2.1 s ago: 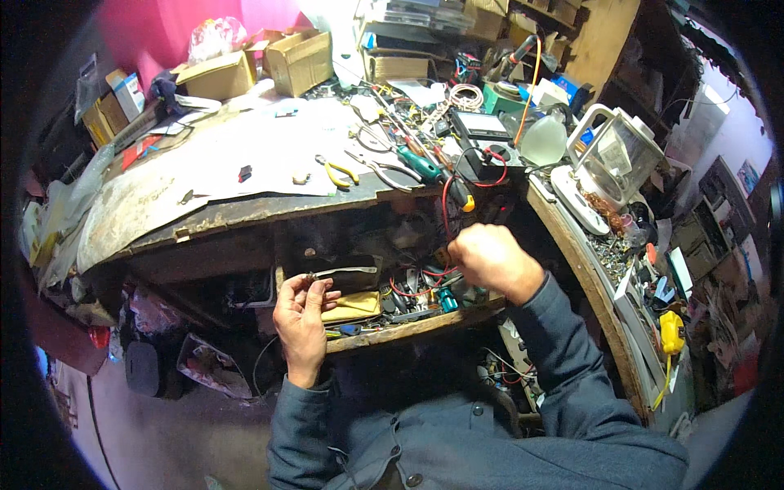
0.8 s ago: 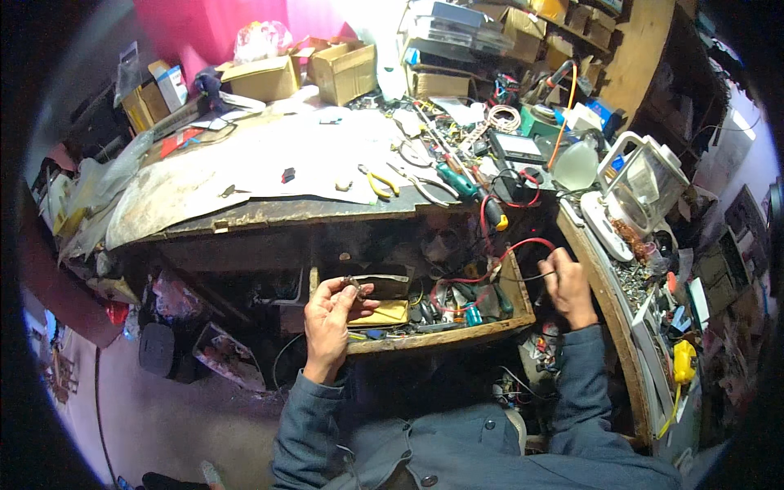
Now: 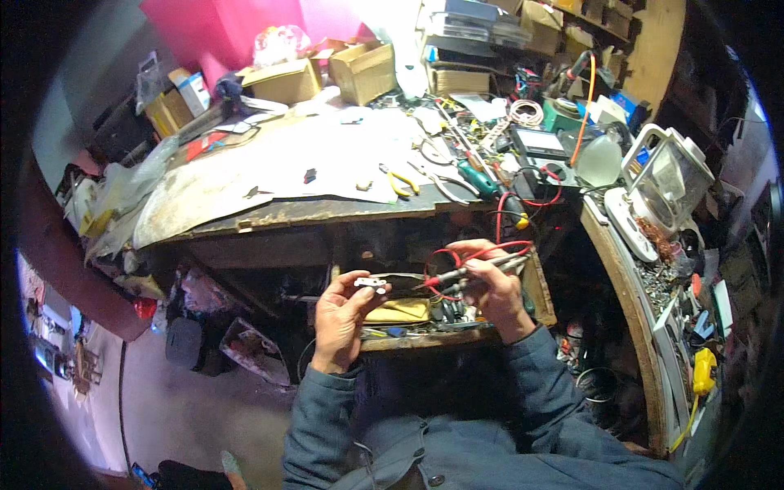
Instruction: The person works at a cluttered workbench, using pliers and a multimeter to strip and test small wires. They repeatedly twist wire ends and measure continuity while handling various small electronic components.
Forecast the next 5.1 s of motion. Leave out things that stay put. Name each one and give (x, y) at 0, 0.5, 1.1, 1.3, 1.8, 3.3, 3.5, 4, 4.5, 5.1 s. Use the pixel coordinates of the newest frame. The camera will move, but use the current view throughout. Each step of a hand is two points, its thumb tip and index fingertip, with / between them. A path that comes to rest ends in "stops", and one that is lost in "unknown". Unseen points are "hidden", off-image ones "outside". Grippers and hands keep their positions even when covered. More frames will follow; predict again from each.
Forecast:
multimeter test probes with red and black leads: (472, 269) (458, 276) (455, 273) (452, 275) (445, 278) (456, 273) (468, 291) (459, 301) (449, 310) (449, 310)
small gray switch with metal terminals: (371, 284) (374, 287) (382, 293) (384, 292) (384, 296) (379, 290) (386, 298) (390, 298) (456, 46) hidden
left hand: (369, 288)/(367, 272) (373, 291)/(369, 277) (382, 297)/(376, 283) (385, 298)/(379, 285) (387, 300)/(380, 287) (379, 295)/(375, 287) (383, 298)/(382, 288) (389, 306)/(387, 296) (417, 311)/(406, 315) (417, 317)/(408, 322)
right hand: (472, 261)/(455, 253) (449, 265)/(448, 270) (441, 260)/(441, 262) (436, 263)/(436, 265) (427, 270)/(429, 272) (463, 277)/(471, 278) (488, 299)/(495, 291) (396, 309)/(402, 297) (463, 52)/(460, 46) outside

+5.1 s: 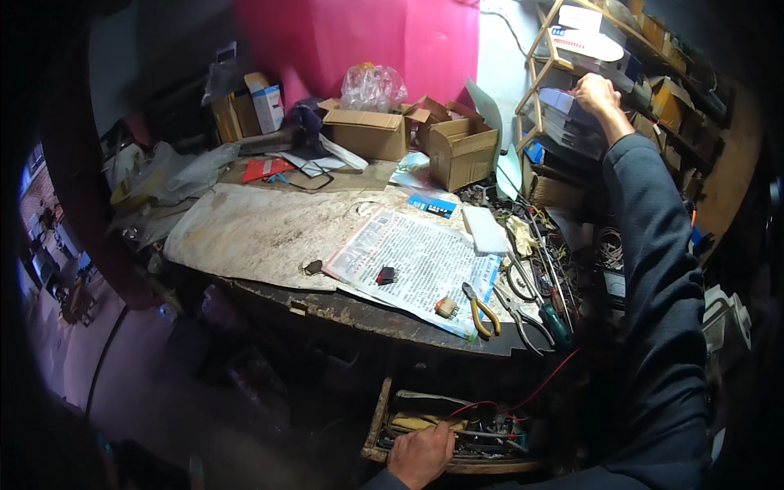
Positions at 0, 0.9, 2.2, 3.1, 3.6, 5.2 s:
small orange and cream switch: (446, 307) (446, 307) (445, 304) (416, 418) (402, 411) (411, 450)
left hand: (454, 435)/(443, 437) (442, 426)/(435, 424) (448, 422)/(440, 415) (408, 401)/(415, 393) (402, 395)/(400, 380) (407, 441)/(400, 430)
right hand: (576, 89)/(580, 90) (582, 94)/(574, 74) (438, 301)/(445, 287) (464, 403)/(459, 393) (474, 441)/(478, 433) (481, 412)/(471, 419)

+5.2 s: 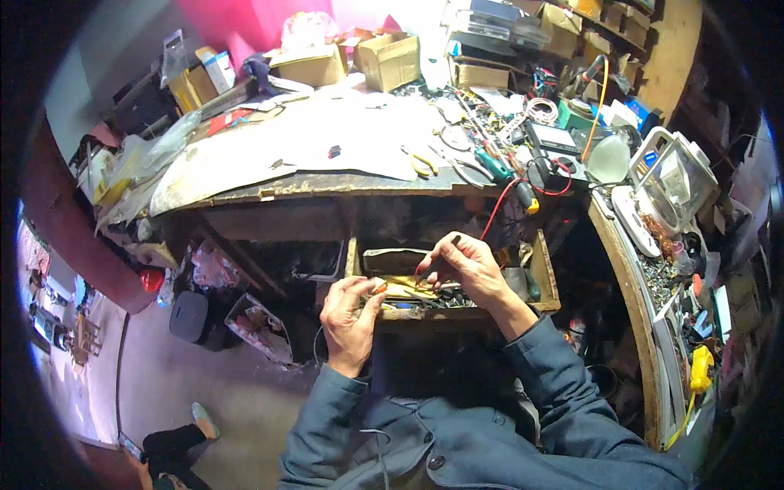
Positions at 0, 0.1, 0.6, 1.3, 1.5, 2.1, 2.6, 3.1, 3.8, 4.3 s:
small orange and cream switch: (379, 288) (377, 307) (384, 311) (380, 311) (381, 313) (381, 313) (381, 314) (375, 316) (378, 313) (380, 310)
short thin metal pin tool: (418, 279) (406, 281) (403, 301) (382, 296) (388, 302) (389, 303) (389, 303) (380, 301) (386, 298) (390, 296)
left hand: (380, 295)/(370, 282) (379, 312)/(372, 302) (380, 323)/(370, 303) (381, 315)/(376, 302) (382, 316)/(379, 304) (377, 321)/(375, 302) (383, 320)/(377, 304) (379, 320)/(376, 304) (376, 313)/(371, 303) (383, 318)/(377, 299)
right hand: (440, 247)/(433, 258) (427, 275)/(421, 276) (409, 307)/(408, 296) (395, 312)/(395, 301) (398, 314)/(394, 299) (378, 321)/(382, 312) (390, 309)/(400, 300) (387, 314)/(395, 306) (362, 308)/(371, 308) (388, 310)/(395, 305)

